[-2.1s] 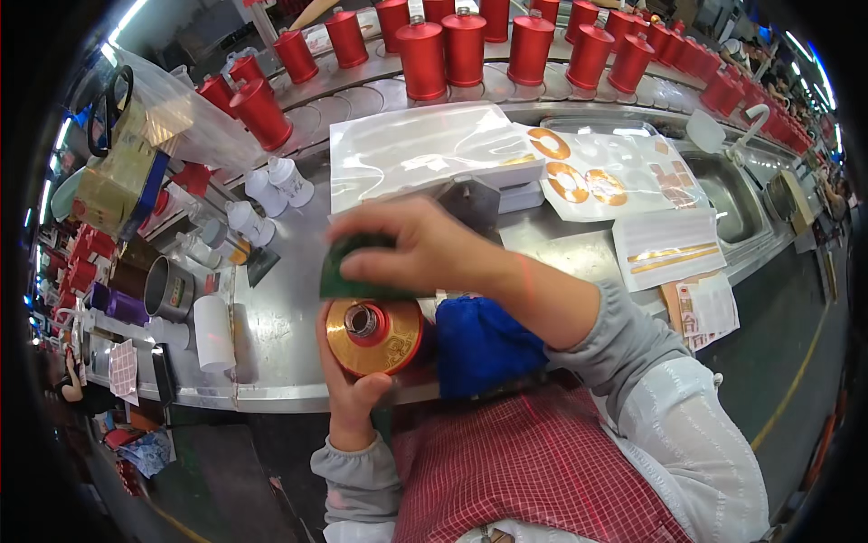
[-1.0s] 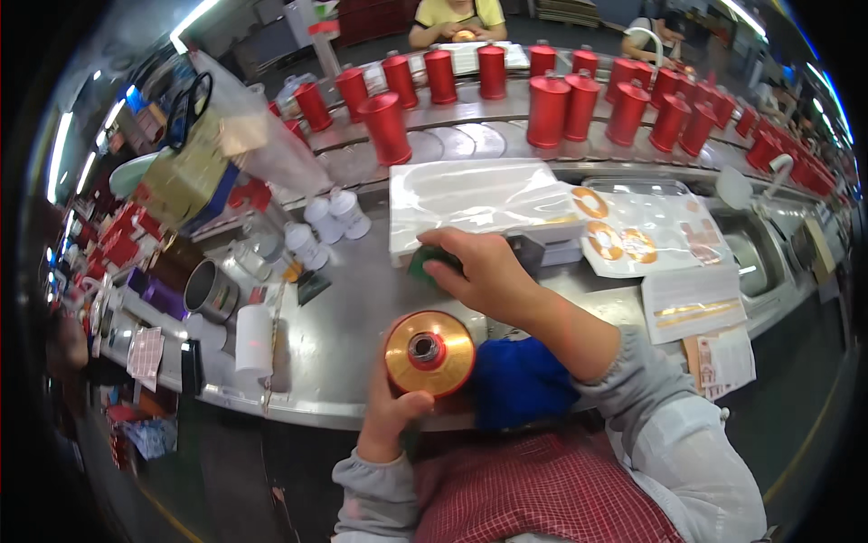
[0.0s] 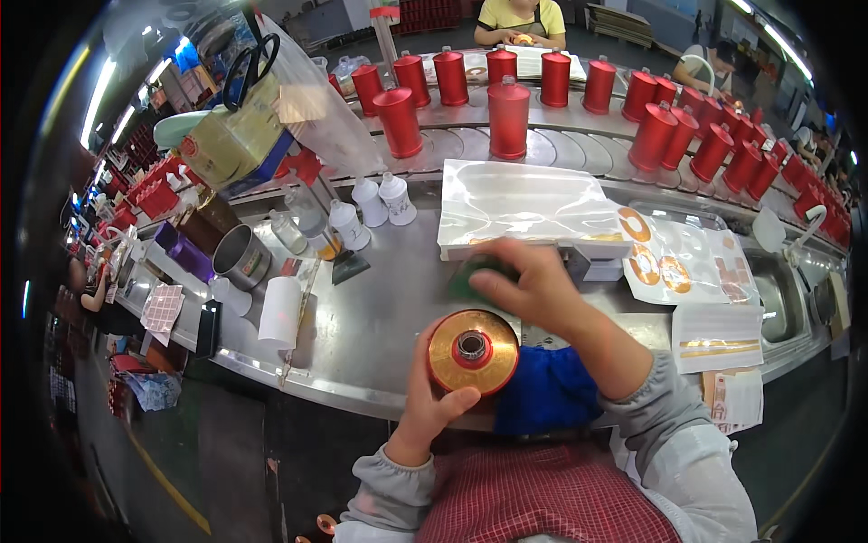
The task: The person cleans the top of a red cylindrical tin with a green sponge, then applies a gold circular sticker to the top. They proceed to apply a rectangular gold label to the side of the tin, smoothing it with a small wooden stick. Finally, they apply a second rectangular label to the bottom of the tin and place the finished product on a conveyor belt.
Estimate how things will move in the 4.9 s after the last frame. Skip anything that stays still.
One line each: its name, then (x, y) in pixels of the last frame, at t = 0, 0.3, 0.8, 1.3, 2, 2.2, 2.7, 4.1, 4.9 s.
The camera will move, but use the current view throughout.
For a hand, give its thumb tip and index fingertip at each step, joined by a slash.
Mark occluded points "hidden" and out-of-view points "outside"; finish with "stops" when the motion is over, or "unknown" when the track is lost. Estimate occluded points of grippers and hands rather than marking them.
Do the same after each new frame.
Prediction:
red cylindrical bottle with gold top: (472, 354) (474, 361) (474, 355) (474, 361) (480, 354) (489, 349) (485, 350) (480, 357) (475, 347)
green scraper card: (479, 278) (482, 297) (481, 279) (472, 294) (435, 289) (483, 286) (541, 282) (490, 385) (473, 382)
left hand: (477, 393)/(446, 321) (474, 395)/(454, 323) (464, 388)/(458, 318) (480, 389)/(451, 324) (485, 389)/(469, 320) (496, 380)/(472, 307) (492, 378)/(469, 305) (491, 392)/(443, 352) (508, 380)/(427, 335)
right hand: (475, 284)/(473, 254) (479, 286)/(475, 257) (476, 284)/(471, 255) (466, 296)/(454, 265) (438, 293)/(419, 269) (476, 277)/(470, 259) (537, 272)/(541, 254) (519, 408)/(506, 394) (504, 412)/(489, 405)

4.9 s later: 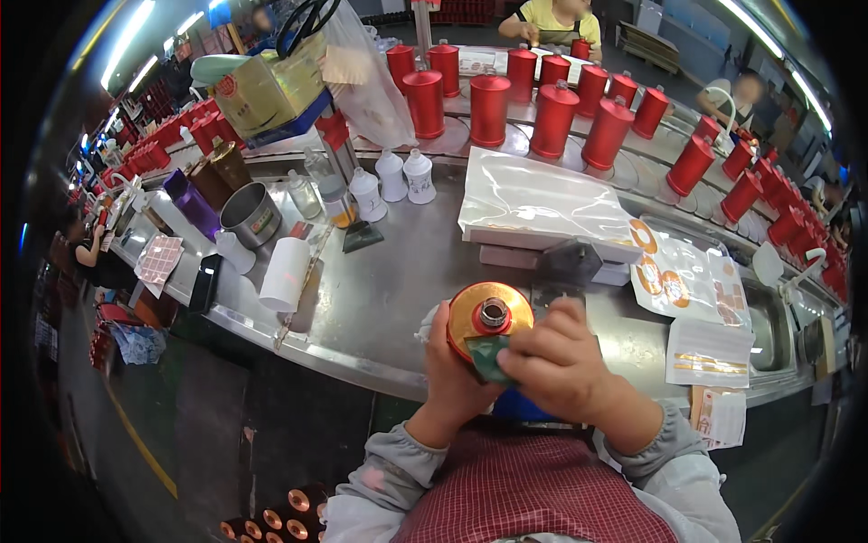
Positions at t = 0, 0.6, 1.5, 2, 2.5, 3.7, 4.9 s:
red cylindrical bottle with gold top: (488, 326) (488, 332) (491, 343) (493, 333) (489, 317) (575, 326) (575, 326)
green scraper card: (491, 357) (538, 275) (491, 285) (561, 294) hidden hidden (662, 306)
large glossy white backing sheet: (542, 201) (542, 201) (542, 201) (542, 201) (542, 201) (543, 207) (565, 207)
left hand: (515, 364)/(445, 308) (510, 378)/(457, 322) (500, 383)/(468, 294) (504, 379)/(465, 307) (501, 370)/(463, 286) (464, 235)/(482, 253) (522, 309)/(503, 279)
right hand: (516, 390)/(505, 381) (530, 272)/(531, 255) (484, 278)/(474, 260) (561, 297)/(555, 268) (514, 373)/(532, 300) (563, 253)/(553, 223) (656, 313)/(656, 282)

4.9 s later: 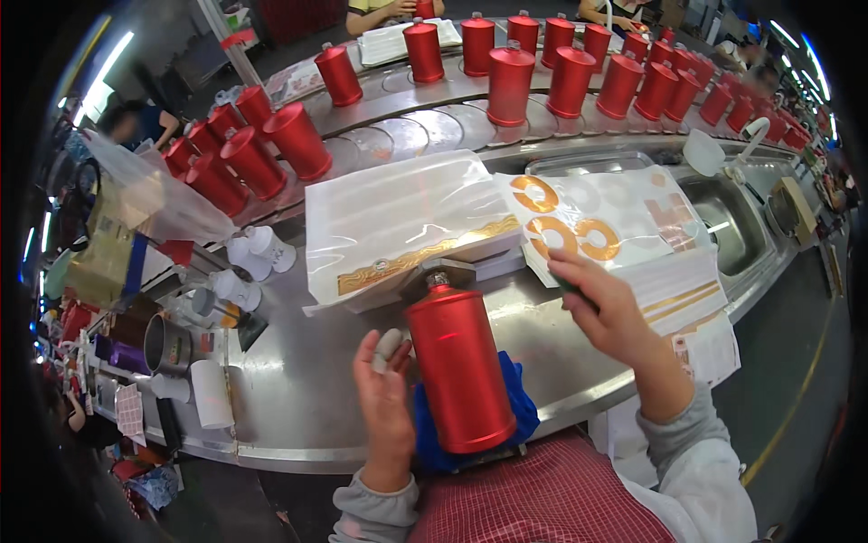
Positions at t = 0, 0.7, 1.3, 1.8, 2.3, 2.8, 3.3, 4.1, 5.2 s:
red cylindrical bottle with gold top: (458, 364) (439, 368) (439, 369) (448, 368) (427, 331) (428, 334) (426, 342) (526, 359) (526, 359)
green scraper card: (572, 289) hidden hidden hidden hidden hidden hidden (736, 355) hidden
gold character label: hidden hidden (696, 363) (696, 363) (696, 363) (696, 363) (704, 362) (753, 343) (735, 349)
small white backing paper: (711, 349) (711, 349) (711, 349) (711, 349) (711, 349) (711, 349) (719, 353) (734, 338) (755, 351)
white sheet with two thin gold stripes: (674, 295) (674, 295) (674, 295) (658, 302) (655, 297) (670, 294) stops
left hand: (391, 374)/(372, 334) (464, 438)/(384, 377) (463, 436)/(397, 389) (479, 439)/(400, 382) (434, 390)/(383, 335) (441, 401)/(382, 338) (439, 409)/(386, 349) (649, 377)/(644, 374) (700, 332)/(699, 329)
right hand: (569, 299)/(552, 265) (652, 324)/(642, 305) (678, 231)/(674, 226) (714, 241)/(713, 237) (725, 312)/(729, 299) (668, 404)/(679, 378) (665, 402)/(677, 374) (729, 356)/(728, 354) (763, 363)/(760, 363)

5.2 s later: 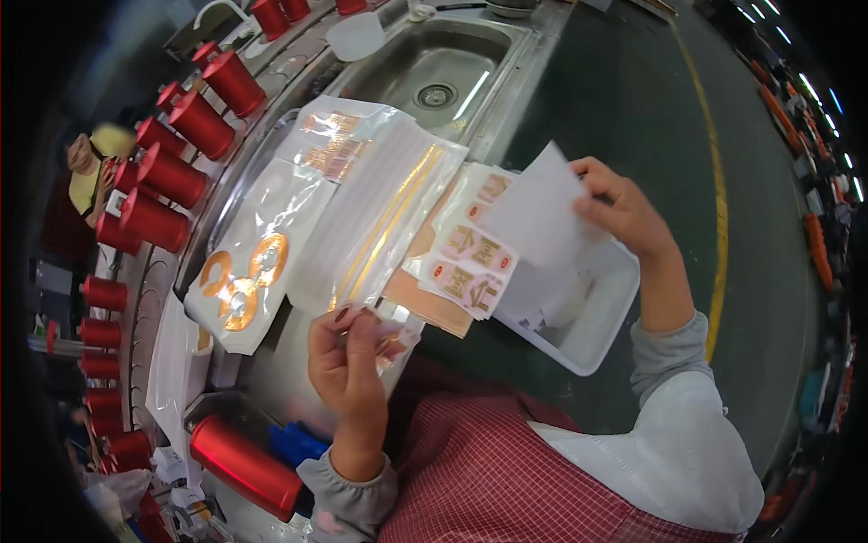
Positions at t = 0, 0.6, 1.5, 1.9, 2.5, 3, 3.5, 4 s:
red cylindrical bottle with gold top: (245, 467) (245, 467) (276, 453) (269, 448) (259, 460) stops
green scraper card: hidden (331, 312) (213, 399) (177, 429) (204, 422) (221, 417) (224, 422) (229, 423)
gold character label: (384, 339) (320, 409) (188, 336) (183, 516) (226, 489) (223, 480) stops
left hand: (361, 320)/(361, 315) (353, 372)/(352, 356) (333, 481)/(270, 475) (321, 483)/(265, 468) (252, 466)/(221, 447) (248, 466)/(223, 446) (243, 469)/(222, 446) (239, 464)/(219, 442)
right hand: (573, 211)/(572, 209) (343, 361)/(338, 344) (208, 294)/(202, 288) (215, 461)/(205, 459) (228, 452)/(221, 440) (222, 436)/(213, 418) (230, 450)/(213, 418) (230, 447)/(215, 415)

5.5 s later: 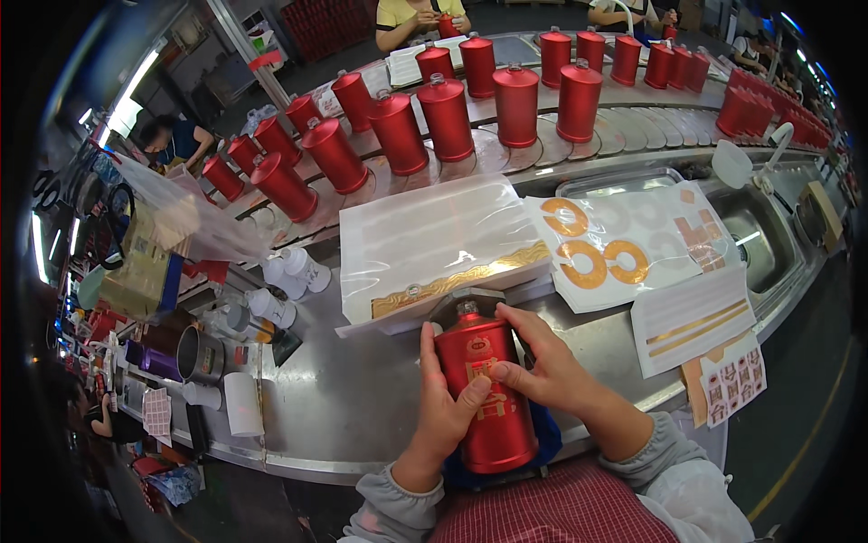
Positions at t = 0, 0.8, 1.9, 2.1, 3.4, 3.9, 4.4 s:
red cylindrical bottle with gold top: (484, 391) (491, 411) (491, 419) (492, 413) (487, 389) stops
green scraper card: (523, 346) (540, 396) hidden hidden (520, 337) (525, 353) (530, 370)
gold character label: (486, 379) (495, 420) (500, 446) (492, 411) (484, 378) stops
left hand: (487, 378)/(430, 327) (467, 422)/(460, 357) (489, 466)/(452, 370) (453, 403)/(471, 360) (482, 391)/(442, 336) (479, 390)/(443, 335) (468, 400)/(440, 337)
right hand: (492, 372)/(503, 305) (517, 422)/(525, 337) (520, 452)/(525, 351) (512, 412)/(513, 335) (487, 352)/(498, 305) (492, 348)/(500, 303) (503, 393)/(515, 312)

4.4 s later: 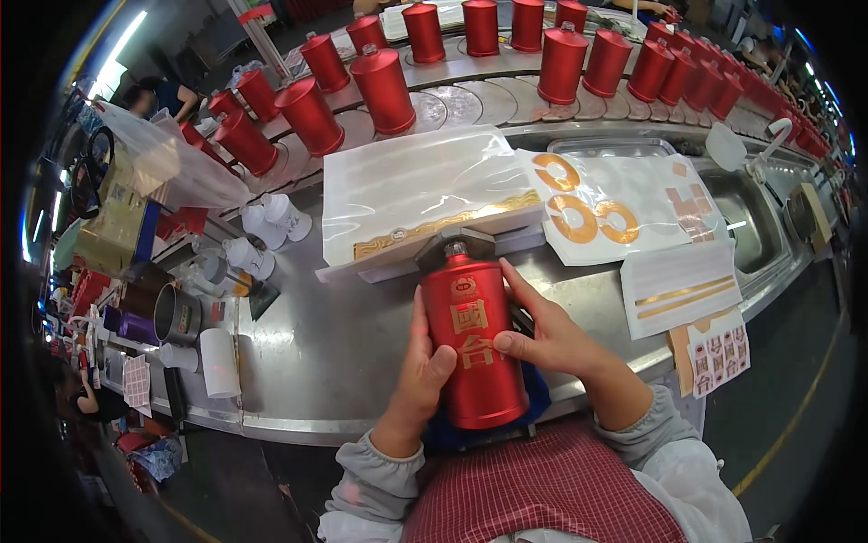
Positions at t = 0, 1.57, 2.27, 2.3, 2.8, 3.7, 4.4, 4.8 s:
green scraper card: (521, 320) (518, 333) (592, 267) (598, 261) hidden hidden hidden hidden
long patterned gold decal strip: (448, 224) (448, 224) (448, 224) (448, 224) (448, 224) (453, 235) (466, 215) (662, 119)
large glossy white backing sheet: (425, 194) (425, 194) (425, 194) (425, 194) (411, 192) (420, 206) (417, 206) (400, 196)
left hand: (458, 348)/(427, 283) (490, 410)/(412, 351) (511, 393)/(527, 337) (514, 408)/(529, 356) (331, 276)/(358, 277) (355, 288)/(357, 274) (351, 290)/(351, 277) (329, 291)/(326, 284)
right hand: (493, 343)/(505, 261) (516, 354)/(515, 334) (594, 264)/(587, 239) (597, 260)/(584, 237) (388, 272)/(378, 255) (539, 217)/(508, 218) (530, 162)/(536, 163) (721, 138)/(720, 144)

